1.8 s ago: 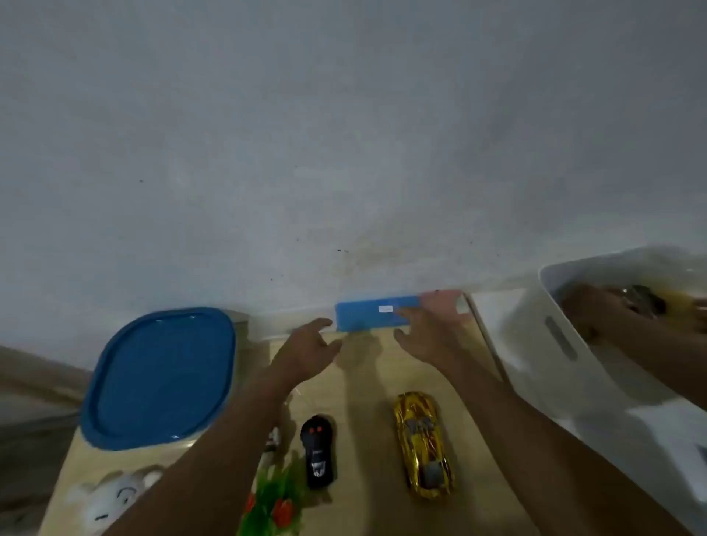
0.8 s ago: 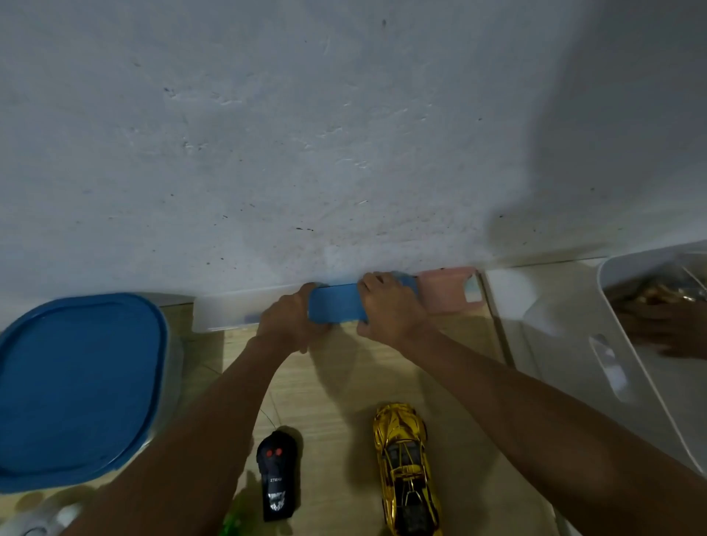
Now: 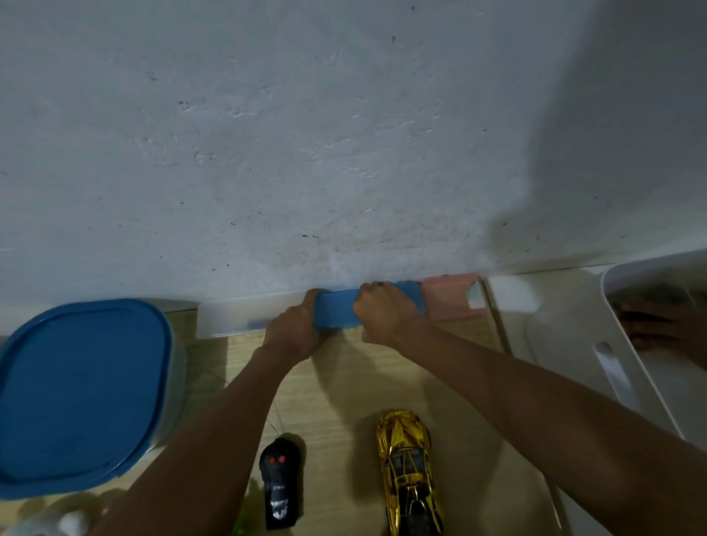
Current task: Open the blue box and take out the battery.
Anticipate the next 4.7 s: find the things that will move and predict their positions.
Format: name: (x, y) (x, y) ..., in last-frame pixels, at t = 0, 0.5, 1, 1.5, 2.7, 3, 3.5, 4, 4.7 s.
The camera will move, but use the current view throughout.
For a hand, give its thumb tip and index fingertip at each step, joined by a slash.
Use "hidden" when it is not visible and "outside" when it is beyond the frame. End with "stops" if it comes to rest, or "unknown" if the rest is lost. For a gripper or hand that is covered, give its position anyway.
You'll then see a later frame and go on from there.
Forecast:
bunch of blue batteries: hidden (380, 307) (392, 304) (388, 316) (408, 313) (404, 319) (406, 324) (394, 335) (397, 345)
left hand: (336, 323)/(319, 289) (345, 332)/(321, 292) (338, 323)/(334, 323) (341, 321)/(338, 327) (343, 322)/(338, 327) (343, 336)/(331, 319) (344, 331)/(338, 317) (347, 315)/(339, 306) (344, 316)/(335, 305)
right hand: (370, 321)/(367, 308) (375, 305)/(377, 288) (378, 301)/(387, 307) (383, 319)/(395, 317) (393, 305)/(392, 284) (390, 310)/(391, 287) (393, 316)/(392, 290) (380, 337)/(387, 321) (398, 354)/(409, 326)

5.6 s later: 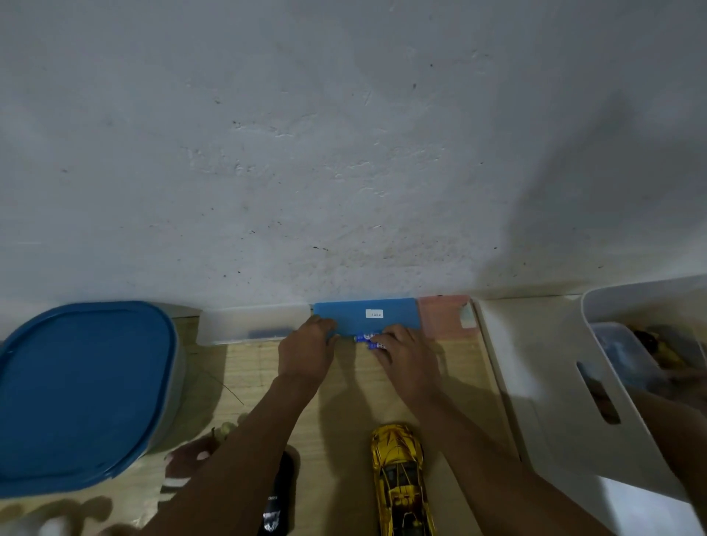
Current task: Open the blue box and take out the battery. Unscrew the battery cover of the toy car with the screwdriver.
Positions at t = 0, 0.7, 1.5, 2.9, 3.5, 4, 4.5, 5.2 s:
clear plastic box: (254, 325) (246, 325) (236, 326) (242, 320) (239, 322) (234, 347) stops
black-handled screwdriver: hidden hidden (239, 337) (251, 331) (278, 315) (301, 330) (415, 419) (437, 414)
gold toy car: (400, 483) (400, 483) (400, 483) (400, 483) (400, 483) (400, 483) (393, 475) (369, 431)
left hand: (337, 330)/(332, 317) (242, 337)/(235, 338) (248, 342)/(224, 343) (208, 341)/(225, 355) (207, 342)/(212, 349) (220, 333)/(215, 343) (421, 511)/(371, 449) (392, 463)/(344, 411)
right hand: (375, 357)/(378, 345) (273, 342)/(258, 317) (252, 332)/(262, 319) (262, 340)/(274, 332) (274, 320)/(279, 289) (292, 335)/(298, 320) (408, 425)/(404, 443) (426, 416)/(420, 432)

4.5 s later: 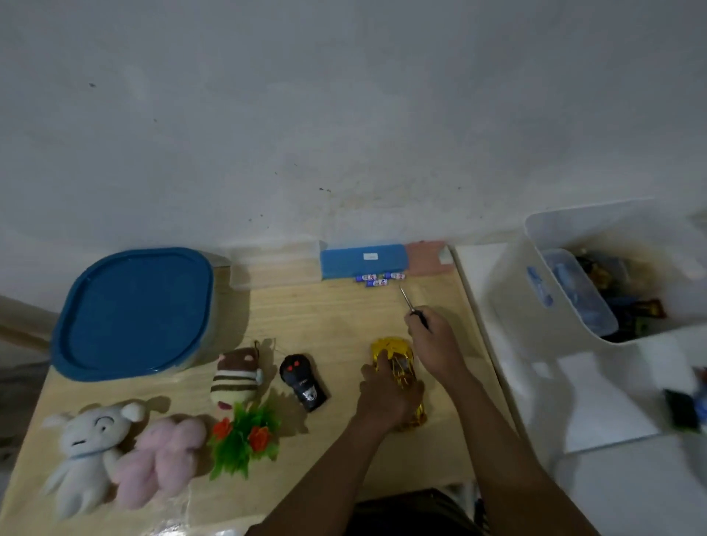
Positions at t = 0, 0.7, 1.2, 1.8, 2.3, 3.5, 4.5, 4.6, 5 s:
black-handled screwdriver: (413, 307) (429, 298) (392, 276) (374, 275) (366, 267) (354, 280) (363, 276) (363, 274) (368, 277)
gold toy car: (399, 378) (380, 340) (349, 283) (349, 294) (346, 302) (314, 288) (313, 295) (314, 295) (319, 298)
black battery cover: hidden hidden (358, 284) (354, 299) (350, 304) (319, 289) (323, 297) (323, 296) (329, 299)
left hand: (421, 381)/(381, 350) (398, 340)/(358, 315) (349, 273)/(366, 274) (341, 281)/(359, 294) (348, 282)/(352, 290) (309, 273)/(320, 266) (315, 289)/(315, 274) (316, 289)/(317, 274) (322, 290)/(323, 273)
right hand: (408, 316)/(406, 328) (421, 304)/(417, 316) (377, 278)/(373, 288) (363, 285)/(356, 255) (355, 284)/(350, 275) (362, 280)/(358, 282) (360, 269)/(360, 269) (360, 273)/(357, 267) (367, 267)/(398, 287)

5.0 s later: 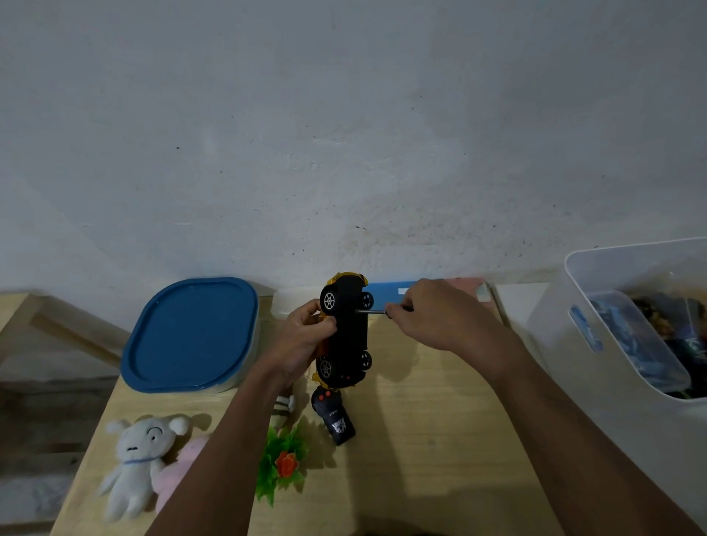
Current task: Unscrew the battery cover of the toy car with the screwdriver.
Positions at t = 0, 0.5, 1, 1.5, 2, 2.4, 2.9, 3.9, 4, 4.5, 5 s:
black-handled screwdriver: (387, 312) (386, 308) (376, 300) (366, 291) (363, 281) (364, 278) stops
gold toy car: (344, 330) (343, 327) (332, 317) (320, 311) (317, 305) stops
black battery cover: (351, 332) (350, 328) (340, 318) (330, 312) (325, 305) stops
left hand: (344, 322)/(348, 306) (344, 318)/(347, 303) (333, 310)/(336, 294) (320, 303)/(326, 285) (314, 296)/(321, 278) (316, 293)/(324, 276) (314, 293)/(322, 276) (314, 294)/(321, 276) (315, 294)/(322, 277) (314, 290)/(320, 272) (312, 288)/(325, 280)
right hand: (388, 302)/(417, 323) (385, 296)/(417, 322) (381, 294)/(409, 320) (371, 280)/(385, 304) (356, 279)/(375, 292) (359, 264)/(390, 289) (358, 267)/(379, 282) (359, 277)/(376, 285) (365, 289)/(365, 277) (361, 282)/(358, 264) (360, 287)/(364, 270)

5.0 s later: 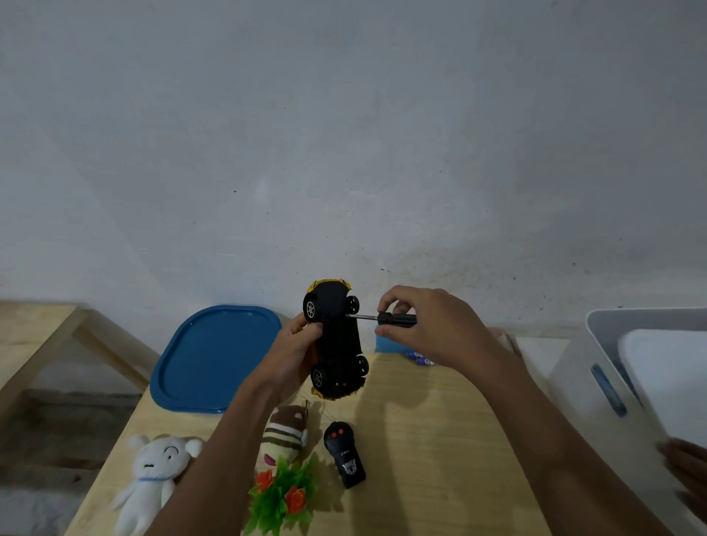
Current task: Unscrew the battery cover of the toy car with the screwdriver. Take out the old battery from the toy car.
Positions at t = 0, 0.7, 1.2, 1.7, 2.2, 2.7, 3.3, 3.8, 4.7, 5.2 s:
black-handled screwdriver: (383, 318) (367, 319) (428, 357) (445, 416) (451, 423) (459, 424) (453, 429) stops
gold toy car: (335, 339) (337, 353) (332, 357) (343, 371) (353, 378) (355, 379) (351, 374) (353, 373) (354, 362) (351, 362)
black battery cover: (340, 338) (328, 345) (397, 382) (427, 436) (418, 438) stops
blue and white battery: hidden hidden (333, 344) (344, 359) (353, 366) (356, 367) (353, 363) (358, 364) (357, 352) (394, 345)
blue and white battery: hidden hidden (333, 355) (344, 370) (353, 377) (356, 378) (353, 374) (354, 376) (358, 363) (352, 361)
blue and white battery: hidden hidden (334, 366) (344, 381) (353, 388) (356, 389) (354, 385) (357, 386) (361, 373) (355, 372)
left hand: (331, 325)/(343, 318) (326, 329)/(349, 329) (324, 345)/(341, 343) (334, 360)/(354, 360) (344, 366)/(364, 365) (347, 368)/(365, 365) (349, 354)/(357, 355) (353, 358)/(361, 351) (354, 343)/(366, 339) (339, 341)/(363, 341)
right hand: (375, 328)/(380, 312) (346, 335)/(352, 332) (407, 363)/(411, 374) (430, 423)/(437, 437) (441, 421)/(445, 429) (454, 422)/(464, 422) (364, 369)/(369, 356) (363, 364)/(367, 358) (369, 340)/(376, 337) (396, 330)/(389, 317)

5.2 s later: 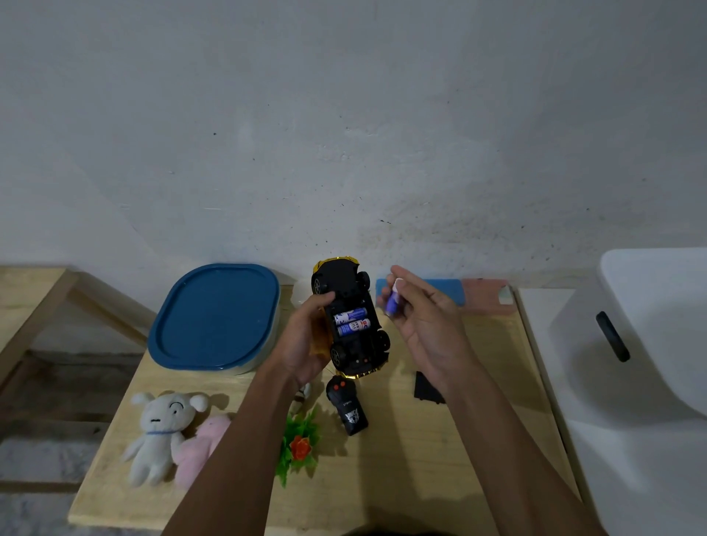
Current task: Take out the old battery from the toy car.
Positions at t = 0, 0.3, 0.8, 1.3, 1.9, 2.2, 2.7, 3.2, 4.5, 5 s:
gold toy car: (349, 317) (347, 318) (349, 321) (335, 322) (327, 314) (325, 313) (327, 313) (335, 304) (335, 310) (338, 311)
blue and white battery: (394, 298) (379, 315) (369, 315) (360, 317) (380, 327) (374, 327) (370, 325) (378, 321) (388, 322) (374, 310)
blue and white battery: (353, 327) (347, 331) hidden hidden (332, 323) (334, 322) (338, 324) (351, 314) (349, 320) (346, 313)
left hand: (337, 296)/(362, 295) (342, 297)/(366, 294) (346, 304)/(368, 298) (331, 301)/(356, 301) (314, 293)/(340, 291) (320, 293)/(338, 289) (325, 299)/(332, 285) (337, 293)/(343, 281) (328, 291)/(348, 288) (330, 290)/(356, 291)
right hand: (396, 283)/(389, 270) (352, 314)/(347, 309) (339, 327)/(350, 318) (333, 334)/(335, 323) (368, 304)/(355, 303) (349, 318)/(344, 317) (339, 323)/(345, 315) (343, 312)/(357, 308) (349, 323)/(359, 310) (342, 303)/(345, 304)

